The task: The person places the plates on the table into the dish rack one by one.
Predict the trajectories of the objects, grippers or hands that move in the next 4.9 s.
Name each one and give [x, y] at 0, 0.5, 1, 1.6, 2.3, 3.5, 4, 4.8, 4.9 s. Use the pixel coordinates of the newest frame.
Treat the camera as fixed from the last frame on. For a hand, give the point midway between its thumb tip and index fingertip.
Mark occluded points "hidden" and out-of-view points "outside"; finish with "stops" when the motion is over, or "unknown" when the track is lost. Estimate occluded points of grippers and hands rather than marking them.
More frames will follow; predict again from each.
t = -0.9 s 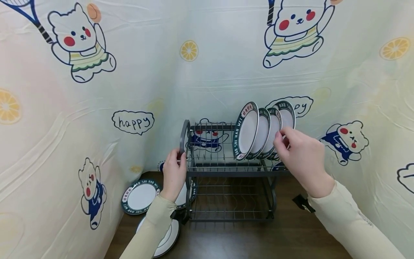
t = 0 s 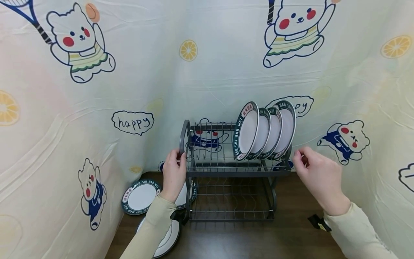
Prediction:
left hand: [178, 154] [178, 154] [178, 154] [178, 154] [174, 158] [150, 198] [138, 215] [128, 234] [128, 235]
right hand: [293, 155] [288, 162] [285, 163] stops

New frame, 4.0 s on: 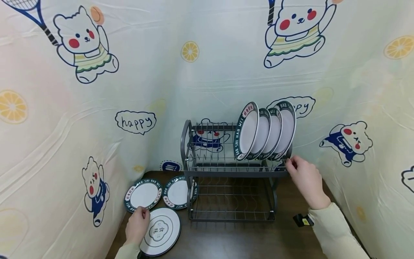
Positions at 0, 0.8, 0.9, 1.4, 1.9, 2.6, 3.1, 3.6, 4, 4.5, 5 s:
white plate with thin blue rim and central emblem: [158, 231] [158, 231] [158, 231] [158, 231] [153, 231] [153, 229] [154, 226] [154, 227] [153, 228] [155, 225] [148, 220]
left hand: [139, 213] [130, 232] [130, 233] unknown

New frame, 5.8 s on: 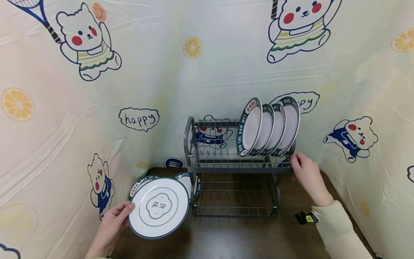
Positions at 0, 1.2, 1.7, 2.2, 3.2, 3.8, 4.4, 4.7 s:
white plate with thin blue rim and central emblem: [159, 207] [159, 207] [160, 204] [161, 199] [166, 198] [176, 190] [189, 185] [196, 183]
left hand: [130, 205] [129, 203] [129, 201] [127, 196] [132, 193] [142, 185] [155, 178] [162, 175]
right hand: [287, 160] [285, 160] [286, 160] [287, 161] [293, 169] [284, 172] [271, 174] [264, 176]

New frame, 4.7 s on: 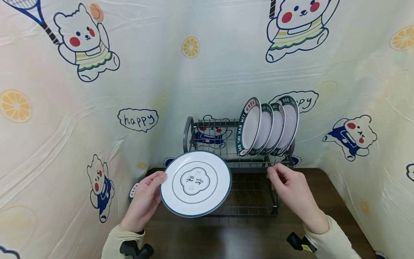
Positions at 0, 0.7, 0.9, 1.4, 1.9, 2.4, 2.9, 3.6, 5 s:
white plate with thin blue rim and central emblem: [195, 183] [211, 184] [214, 183] [220, 184] [223, 187] [227, 186] [235, 180] [240, 141] [238, 121]
left hand: [162, 175] [178, 173] [180, 173] [186, 172] [189, 173] [192, 174] [176, 157] [182, 154] [182, 154]
right hand: [263, 175] [250, 182] [248, 184] [249, 186] [248, 189] [253, 186] [261, 175] [264, 134] [248, 112]

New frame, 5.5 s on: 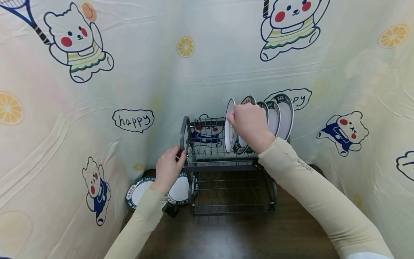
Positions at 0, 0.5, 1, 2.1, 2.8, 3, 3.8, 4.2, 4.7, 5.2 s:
right hand: [233, 117] [232, 118] [233, 117] [233, 115] [235, 115] [236, 113] [244, 115] [256, 122] [271, 131] [289, 143]

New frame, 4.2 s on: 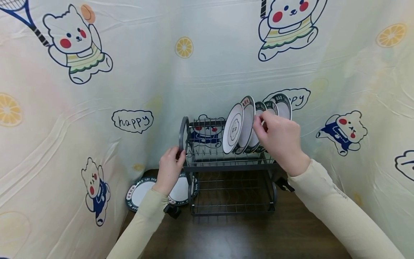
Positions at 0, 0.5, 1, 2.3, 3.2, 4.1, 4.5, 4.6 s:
left hand: [179, 154] [179, 154] [178, 154] [179, 154] [178, 154] [159, 172] [159, 184] [158, 188]
right hand: [254, 122] [269, 130] [287, 143] [281, 155] stops

